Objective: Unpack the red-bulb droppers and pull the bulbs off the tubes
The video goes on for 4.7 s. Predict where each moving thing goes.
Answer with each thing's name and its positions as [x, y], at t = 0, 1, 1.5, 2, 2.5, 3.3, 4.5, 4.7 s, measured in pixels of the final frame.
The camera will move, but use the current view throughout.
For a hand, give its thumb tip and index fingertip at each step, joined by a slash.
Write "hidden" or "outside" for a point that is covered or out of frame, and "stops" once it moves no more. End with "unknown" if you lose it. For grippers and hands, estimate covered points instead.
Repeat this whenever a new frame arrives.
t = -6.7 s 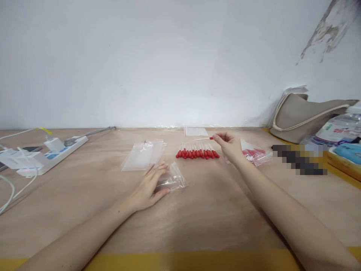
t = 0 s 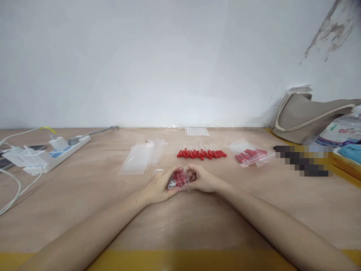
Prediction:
first bunch of red-bulb droppers: [180, 178] [192, 174] [219, 140] [213, 150] [217, 148] [219, 150] hidden hidden
second bunch of red-bulb droppers: hidden [174, 176] [174, 176] [174, 176] [174, 176] [174, 176] [181, 181] [184, 179]
right hand: [183, 191]/[185, 178] [201, 175]/[196, 168] [225, 140]/[222, 139] [210, 152]/[207, 150] [217, 149]/[216, 146] [220, 145]/[221, 148] [187, 187]/[187, 181] [191, 183]/[192, 178]

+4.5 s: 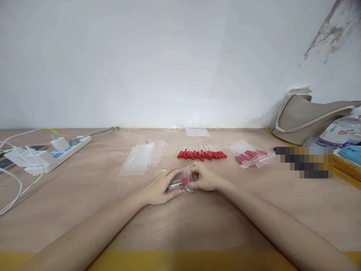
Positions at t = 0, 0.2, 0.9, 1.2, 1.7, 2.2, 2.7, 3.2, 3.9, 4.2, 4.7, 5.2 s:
clear zip bag: [177, 182] [177, 182] [177, 181] [177, 181] [177, 181] [177, 182] [173, 186] [158, 163] [140, 158] [139, 158] [136, 159] [136, 160]
second bunch of red-bulb droppers: [182, 182] [185, 180] [215, 150] [215, 149] [212, 152] hidden hidden hidden hidden hidden hidden hidden
clear zip bag: hidden hidden hidden hidden hidden [247, 153] [247, 153] [247, 153] [244, 153] [244, 152] [233, 136] [181, 186]
left hand: [181, 191]/[183, 171] [181, 191]/[184, 171] [180, 197]/[188, 179] unknown
right hand: [187, 187]/[187, 181] [191, 184]/[192, 179] [222, 143]/[220, 142] [215, 148]/[211, 144] [208, 156]/[209, 149] [185, 178]/[183, 174] [215, 149]/[217, 151] [209, 147]/[211, 154] [244, 152]/[258, 150] [246, 154]/[253, 156] [243, 130]/[246, 130] [188, 175]/[186, 170]

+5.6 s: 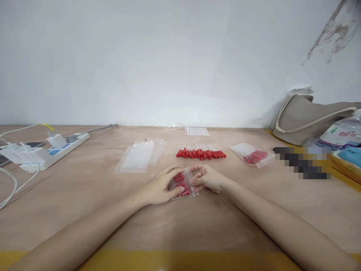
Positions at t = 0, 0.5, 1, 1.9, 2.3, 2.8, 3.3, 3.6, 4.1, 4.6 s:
clear zip bag: [179, 185] [172, 191] [170, 192] [167, 187] [175, 184] [176, 177] stops
left hand: [183, 188]/[188, 171] [186, 178]/[191, 180] [183, 175]/[185, 180] [179, 174]/[182, 175] [180, 187]/[186, 170] [178, 185]/[182, 165] [180, 189]/[184, 167] [180, 190]/[182, 167] [181, 189]/[182, 167] [181, 190]/[181, 170]
right hand: [187, 183]/[189, 173] [187, 182]/[190, 170] [188, 183]/[186, 181] [190, 183]/[189, 183] [190, 179]/[183, 181] [185, 183]/[181, 165] [182, 178]/[181, 173] [181, 180]/[181, 174] [180, 184]/[180, 179] [187, 181]/[186, 173]

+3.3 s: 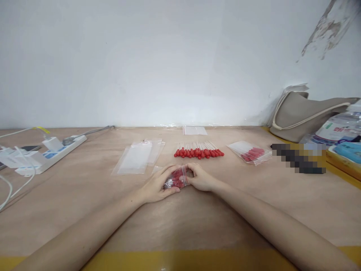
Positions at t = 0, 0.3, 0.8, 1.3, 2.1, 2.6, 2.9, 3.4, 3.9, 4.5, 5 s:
third bunch of red-bulb droppers: hidden hidden [176, 179] [181, 176] [205, 154] [195, 147] [192, 151] hidden hidden hidden hidden
red-bulb dropper: hidden hidden hidden hidden hidden hidden hidden [175, 177] [179, 174] [194, 145] [192, 151]
right hand: [181, 178]/[179, 173] [180, 180]/[179, 173] [178, 184]/[179, 179] [185, 181]/[184, 173] [213, 150]/[211, 147] [194, 145]/[188, 144] [189, 151]/[186, 147] [188, 174]/[185, 173] [187, 173]/[189, 172] [196, 144]/[194, 142] [192, 154]/[188, 149]

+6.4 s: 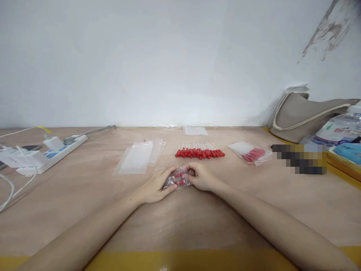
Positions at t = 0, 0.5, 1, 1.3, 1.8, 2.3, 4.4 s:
clear zip bag: [175, 178] [175, 182] [176, 179] [176, 178] [175, 172] [175, 174] [136, 158]
fourth bunch of red-bulb droppers: [178, 180] [178, 186] [181, 180] [189, 171] [222, 139] [216, 148] hidden
left hand: [176, 186]/[179, 168] [178, 190]/[180, 169] [176, 183]/[178, 168] [175, 183]/[179, 168] [177, 188]/[184, 175] [177, 187]/[183, 174] [132, 156]/[125, 152]
right hand: [186, 176]/[185, 176] [185, 194]/[186, 186] [188, 184]/[184, 181] [194, 174]/[190, 170] [223, 138]/[227, 138] [213, 147]/[215, 147] [258, 148]/[259, 151]

